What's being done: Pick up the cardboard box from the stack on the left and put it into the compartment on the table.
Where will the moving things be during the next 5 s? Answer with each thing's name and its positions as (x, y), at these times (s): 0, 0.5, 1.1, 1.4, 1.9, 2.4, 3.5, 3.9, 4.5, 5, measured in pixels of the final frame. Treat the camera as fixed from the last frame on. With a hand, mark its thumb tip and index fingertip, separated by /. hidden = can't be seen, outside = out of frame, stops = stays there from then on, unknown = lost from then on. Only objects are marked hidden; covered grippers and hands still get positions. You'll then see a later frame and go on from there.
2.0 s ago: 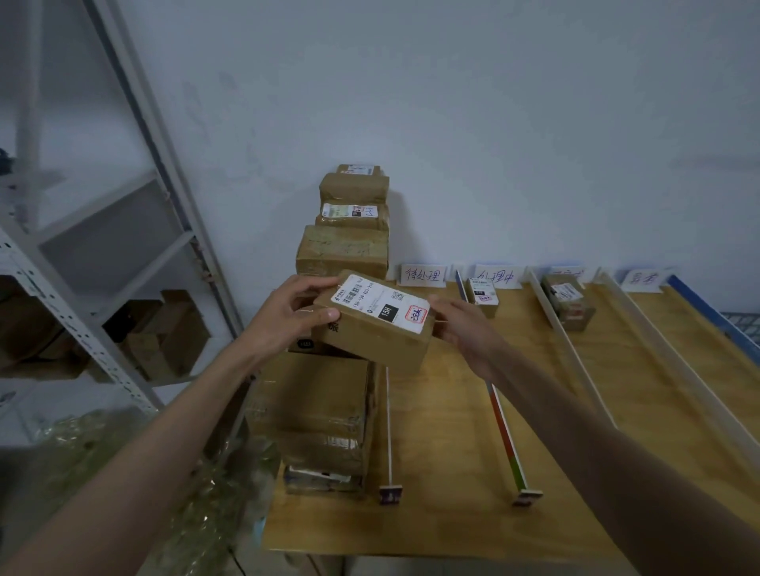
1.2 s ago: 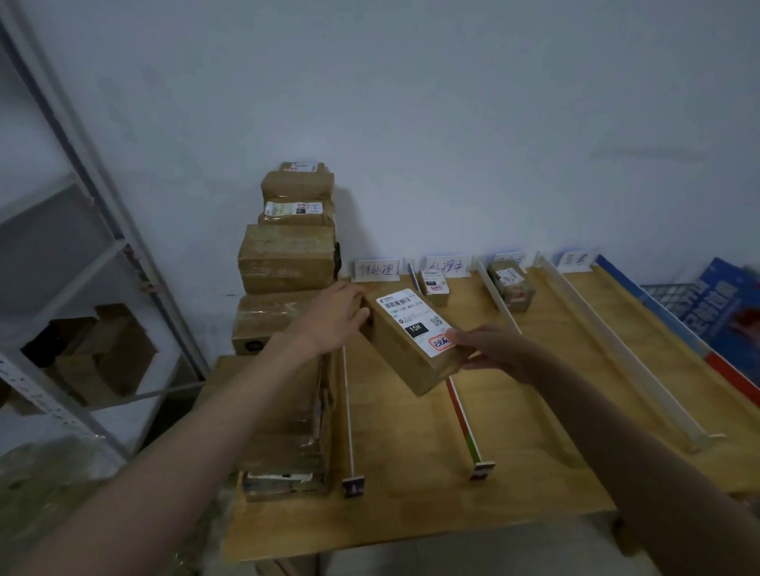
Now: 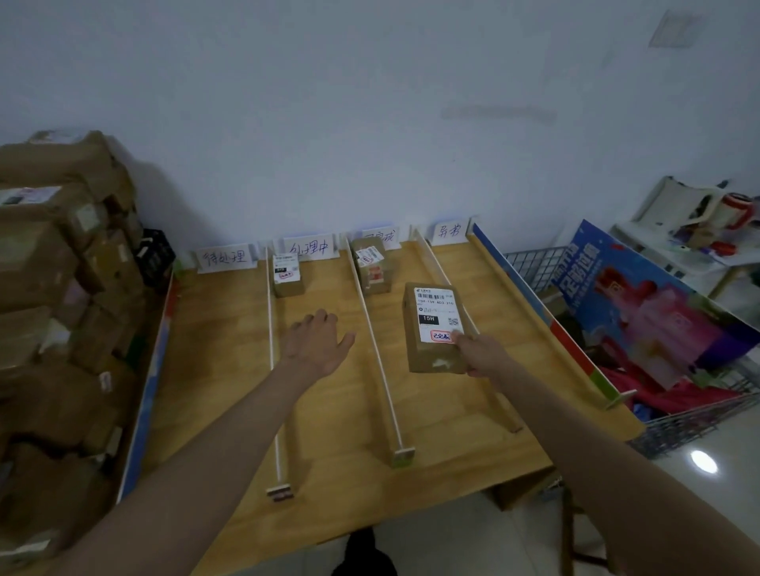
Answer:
small cardboard box with white label and red stamp: (433, 329) (438, 287) (422, 267) (409, 261) stops
cardboard box with label marked 2-2: (26, 261) (26, 261) (26, 261) (26, 261) (26, 261) (26, 261) (26, 261) (26, 261) (26, 261) outside
left hand: (352, 329)/(332, 320) (381, 287)/(364, 287) (383, 263)/(371, 267) (375, 261)/(362, 267) (368, 266)/(356, 270) (367, 254)/(352, 254) (273, 340)/(249, 341) (117, 372)/(96, 377) outside outside
right hand: (453, 329)/(454, 339) (453, 284)/(457, 301) (433, 262)/(441, 277) (419, 257)/(425, 271) (412, 262)/(420, 273) (418, 236)/(422, 231) (355, 291)/(356, 279) (234, 311)/(244, 294) (76, 302)/(115, 291) (26, 245)/(79, 260)

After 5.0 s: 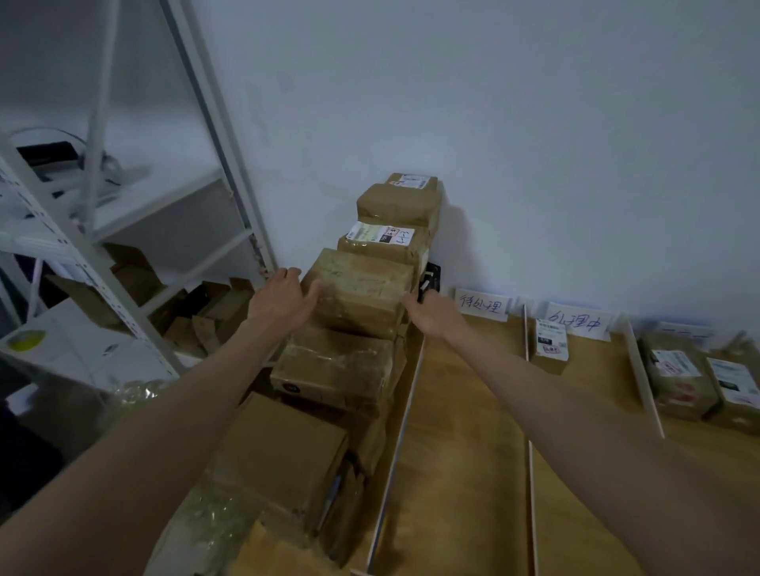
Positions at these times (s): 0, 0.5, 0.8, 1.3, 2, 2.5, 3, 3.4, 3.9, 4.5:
cardboard box with label marked 2-2: (359, 291) (356, 289) (357, 274) (364, 320) (405, 372) (578, 466) outside outside outside outside
left hand: (321, 277)/(299, 274) (322, 268)/(311, 285) (318, 255)/(306, 270) (300, 264)/(309, 284) (373, 322)/(364, 311) (487, 414)/(470, 375) (749, 565)/(699, 499) outside outside outside
right hand: (402, 289)/(420, 305) (384, 272)/(398, 294) (389, 265)/(399, 287) (430, 321)/(419, 316) (455, 404)/(447, 407) (626, 513)/(632, 526) outside outside outside outside

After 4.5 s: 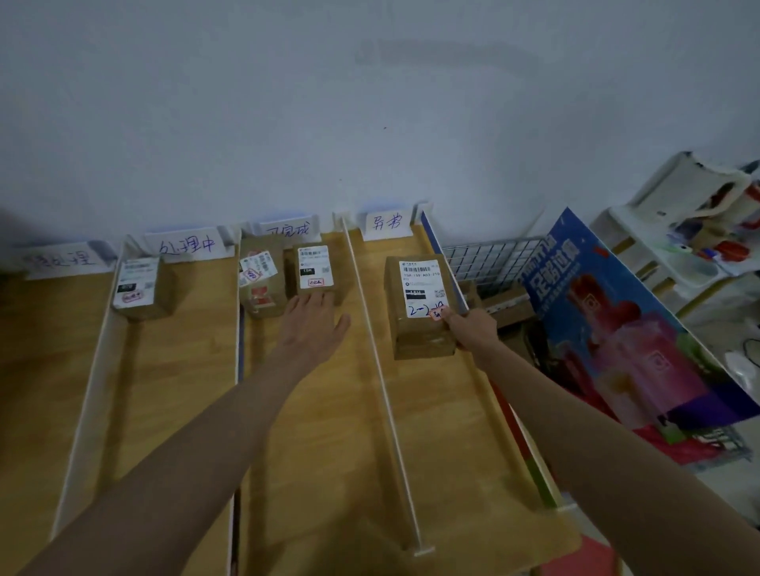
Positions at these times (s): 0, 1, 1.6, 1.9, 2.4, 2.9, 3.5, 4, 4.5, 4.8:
cardboard box with label marked 2-2: (422, 305) (383, 265) stops
left hand: (346, 312)/(330, 297) (335, 287)/(321, 284) (322, 286)/(304, 287) (247, 315)/(225, 307) outside outside outside outside outside outside
right hand: (442, 308)/(452, 322) (399, 268)/(406, 281) (391, 254)/(396, 244) (329, 278)/(333, 252) (29, 450)/(55, 384) outside outside outside outside outside

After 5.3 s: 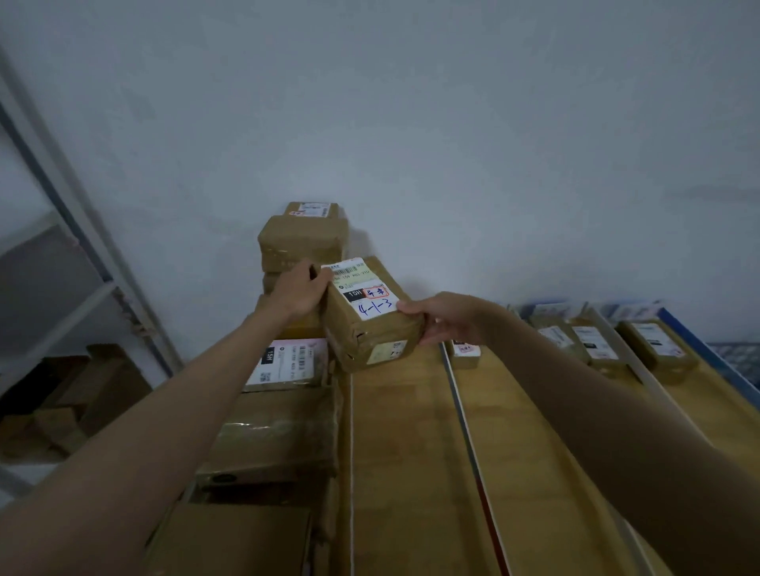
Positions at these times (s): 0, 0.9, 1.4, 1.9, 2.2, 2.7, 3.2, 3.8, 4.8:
cardboard box with label marked 4-1-3: (369, 312) (652, 411) outside outside outside outside (724, 341) (699, 339) (688, 344)
left hand: (330, 266)/(323, 279) (571, 380)/(541, 362) (740, 446)/(693, 417) (759, 407)/(721, 394) (739, 388)/(704, 379) (743, 378)/(706, 373) (723, 353)/(693, 349) (694, 357)/(671, 357) (687, 361)/(665, 354)
right hand: (396, 307)/(401, 319) (702, 426)/(703, 432) outside outside outside outside (756, 348)/(755, 359) (725, 342)/(727, 356) (715, 351)/(715, 357)

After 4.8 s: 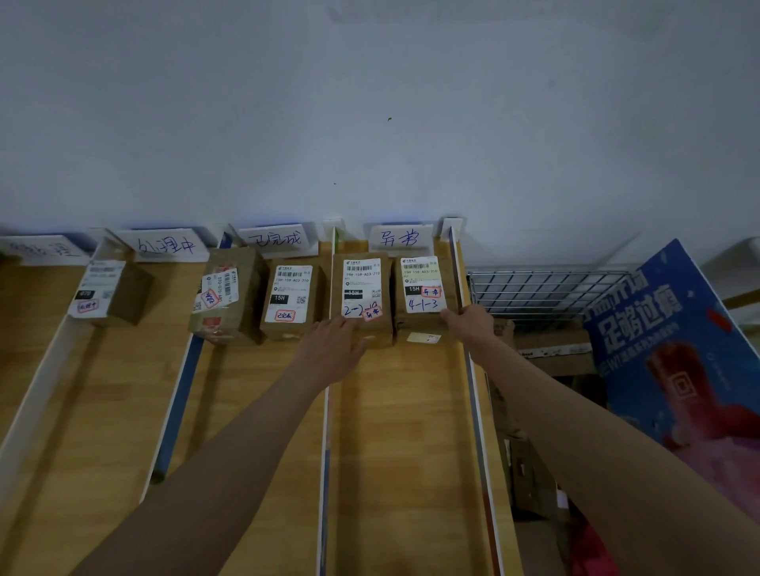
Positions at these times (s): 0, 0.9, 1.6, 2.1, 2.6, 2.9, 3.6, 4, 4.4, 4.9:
left hand: (364, 338)/(357, 320) (8, 451)/(3, 426) outside outside outside outside unknown
right hand: (443, 313)/(451, 319) (134, 405)/(163, 354) outside outside outside outside outside outside outside outside

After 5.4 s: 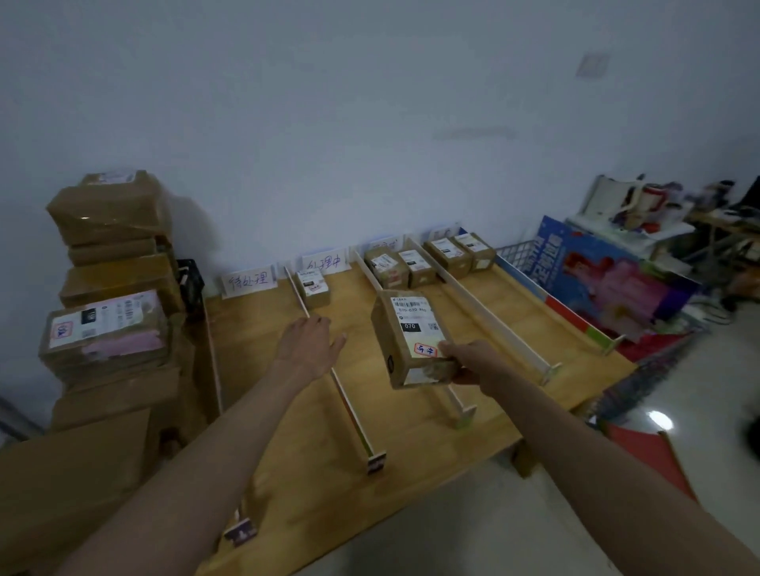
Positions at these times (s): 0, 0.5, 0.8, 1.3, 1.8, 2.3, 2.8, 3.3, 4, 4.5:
cardboard box with Mi logo: (413, 338) (555, 331) (587, 321) (560, 292) (518, 283) (487, 279) stops
left hand: (345, 331)/(329, 321) (489, 323)/(466, 314) (517, 320)/(493, 312) (500, 297)/(481, 296) (481, 284)/(464, 285) (464, 275)/(448, 273) (460, 282)/(443, 280) (459, 264)/(440, 261) (385, 314)/(354, 313) (281, 353)/(253, 361)
right hand: (436, 347)/(444, 359) (578, 338)/(584, 353) (607, 329)/(611, 344) (577, 300)/(578, 311) (533, 287)/(535, 296) (501, 283)/(502, 290) (491, 287)/(495, 294) (492, 246)/(488, 241) (416, 278)/(403, 267) (328, 306)/(318, 295)

